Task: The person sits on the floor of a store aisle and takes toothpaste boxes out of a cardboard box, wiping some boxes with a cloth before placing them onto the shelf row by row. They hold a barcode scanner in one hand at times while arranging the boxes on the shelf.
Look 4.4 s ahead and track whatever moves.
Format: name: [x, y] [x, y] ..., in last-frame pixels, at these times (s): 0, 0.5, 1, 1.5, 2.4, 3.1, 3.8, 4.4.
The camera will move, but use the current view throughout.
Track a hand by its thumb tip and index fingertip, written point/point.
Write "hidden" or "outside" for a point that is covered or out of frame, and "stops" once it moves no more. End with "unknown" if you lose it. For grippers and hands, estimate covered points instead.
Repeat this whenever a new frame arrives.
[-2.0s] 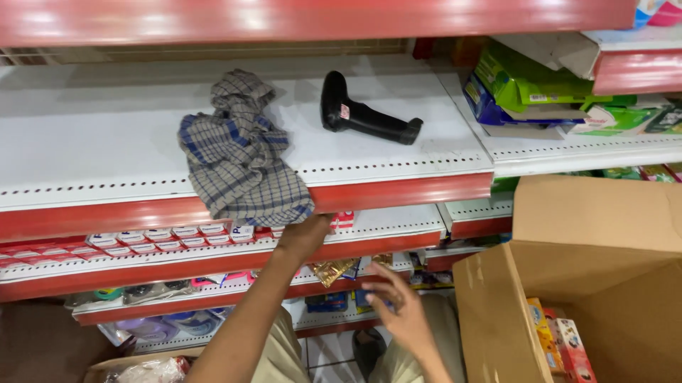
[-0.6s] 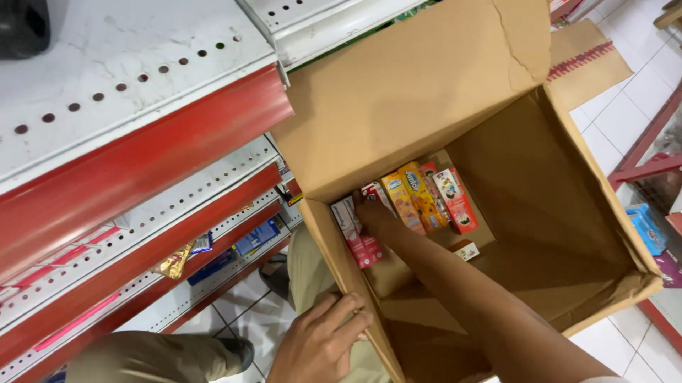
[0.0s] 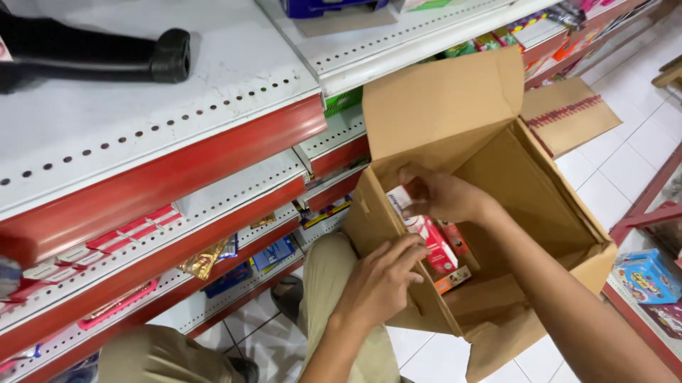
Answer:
grey and blue checked cloth: [6, 279] [6, 279] outside [176, 304] [167, 352] [232, 364] [253, 294] outside
red and white Pepsodent toothpaste box: [423, 230] [234, 336] outside [186, 354] [137, 361] [208, 375] [180, 357] [126, 365]
left hand: [416, 279]/[423, 257] [209, 326]/[260, 295] outside/[67, 371] [151, 358]/[179, 324] [120, 382]/[158, 321] [162, 343]/[195, 320] [142, 380]/[149, 343] [75, 365]/[108, 318]
right hand: [410, 217]/[400, 186] [209, 303]/[216, 225] outside outside outside/[150, 348] outside/[228, 371] [249, 325]/[252, 273] outside

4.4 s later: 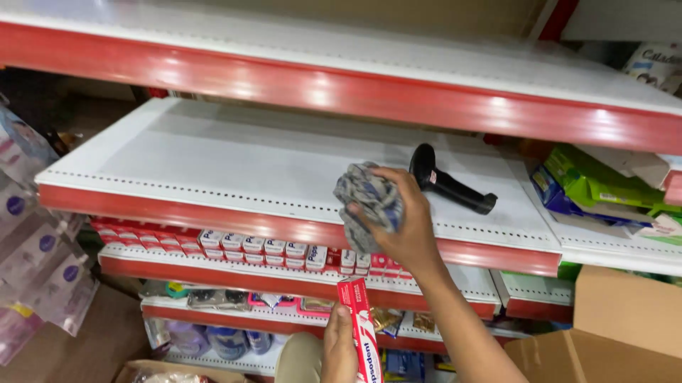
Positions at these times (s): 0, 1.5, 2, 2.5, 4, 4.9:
black barcode scanner: [447, 184] outside hidden hidden [426, 190] [427, 192]
red and white Pepsodent toothpaste box: [360, 330] [378, 337] [389, 328] [390, 349] [389, 333] [427, 295]
left hand: [349, 309]/[361, 299] [365, 319]/[377, 306] [378, 328]/[374, 313] [389, 332]/[376, 309] [378, 316]/[394, 308] [409, 298]/[408, 288]
right hand: [358, 205]/[379, 174] outside unknown

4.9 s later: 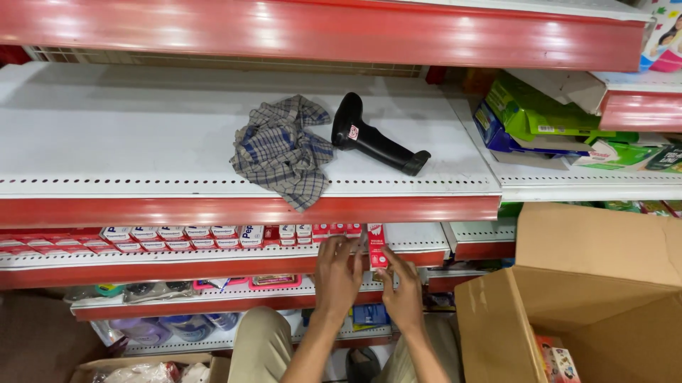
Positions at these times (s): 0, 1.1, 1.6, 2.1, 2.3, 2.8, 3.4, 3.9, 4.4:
grey and blue checked cloth: [281, 149] [281, 149] [281, 149] [281, 149] [281, 149] [281, 149] [281, 149] [281, 149] [271, 133]
large open cardboard box: [584, 309] [584, 309] [628, 336] [626, 320] [626, 311] [617, 298] [615, 319] [530, 319] [530, 319]
red and white Pepsodent toothpaste box: [376, 245] [367, 233] stops
red and white Pepsodent toothpaste box: hidden hidden hidden hidden [491, 317] [474, 348] [544, 342] [444, 349] [276, 333]
left hand: [357, 250]/[356, 240] [347, 244]/[350, 224] [522, 335]/[491, 298] [503, 353]/[474, 282] [487, 355]/[488, 298] [491, 362]/[486, 336] [543, 365]/[538, 320] [399, 337]/[436, 329] [247, 319]/[284, 310]
right hand: [380, 270]/[385, 247] [367, 246]/[376, 221] outside unknown

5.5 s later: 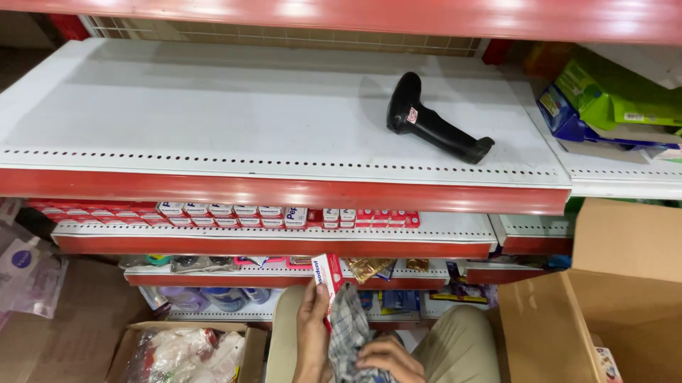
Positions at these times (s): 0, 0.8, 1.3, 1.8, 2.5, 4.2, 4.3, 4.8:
grey and blue checked cloth: [352, 335] [366, 305] [360, 328] [407, 278] [326, 155] [296, 132] stops
black barcode scanner: [433, 124] [433, 124] [433, 124] [433, 124] [433, 124] [439, 337] [435, 338] [440, 312]
red and white Pepsodent toothpaste box: [328, 289] [367, 325] [358, 290] [351, 309] [335, 287] [368, 310] [360, 313] [344, 311]
left hand: [315, 285]/[330, 277] [357, 311]/[363, 294] [344, 312]/[357, 308] [355, 306]/[354, 286] [317, 280]/[307, 260] [375, 300]/[368, 266] [373, 305]/[370, 274] [361, 301]/[359, 272]
right hand: [366, 375]/[360, 359] [363, 324]/[371, 299] [371, 356]/[385, 336] [402, 284]/[407, 264] [326, 156]/[358, 104] outside/[471, 361] [459, 361]/[466, 331] [454, 349]/[449, 302]

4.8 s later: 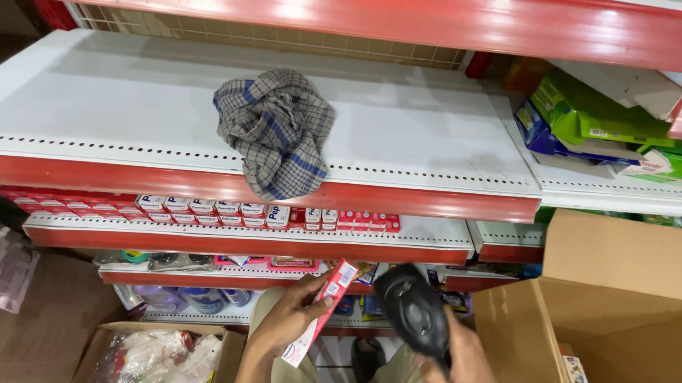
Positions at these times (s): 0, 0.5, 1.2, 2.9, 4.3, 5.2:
black barcode scanner: [413, 314] [396, 125] [399, 140] stops
large open cardboard box: [591, 314] [591, 314] [591, 314] outside [654, 379] [658, 380]
red and white Pepsodent toothpaste box: [320, 313] [358, 299] [393, 280] [394, 223] stops
red and white Formula toothpaste box: hidden hidden hidden [544, 347] [504, 372] outside
left hand: [337, 303]/[337, 275] [347, 281]/[362, 275] [374, 264]/[380, 257] outside outside outside
right hand: [425, 350]/[422, 304] [398, 150]/[407, 103] [415, 328]/[417, 295] outside outside/[491, 365] [548, 356]/[538, 345]

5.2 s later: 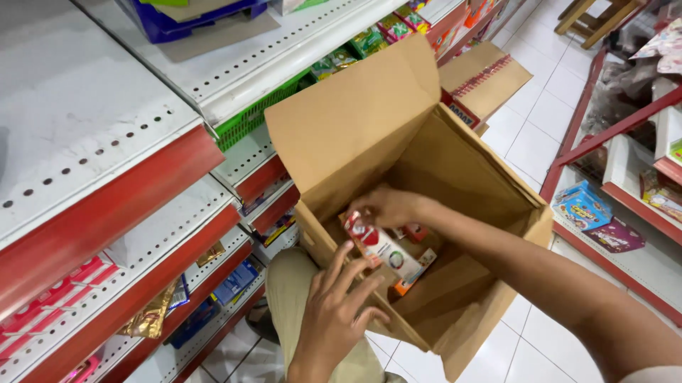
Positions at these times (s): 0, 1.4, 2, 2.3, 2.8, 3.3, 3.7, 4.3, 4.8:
grey and blue checked cloth: hidden outside outside [188, 360] outside [264, 366] [248, 373] [126, 348] outside
large open cardboard box: [416, 218] [313, 341] stops
red and white Formula toothpaste box: [382, 247] outside outside outside outside outside outside outside outside
left hand: [383, 318]/[378, 290] outside outside outside outside outside outside outside outside
right hand: [360, 230]/[351, 225] outside outside outside outside outside/[236, 371] outside outside unknown

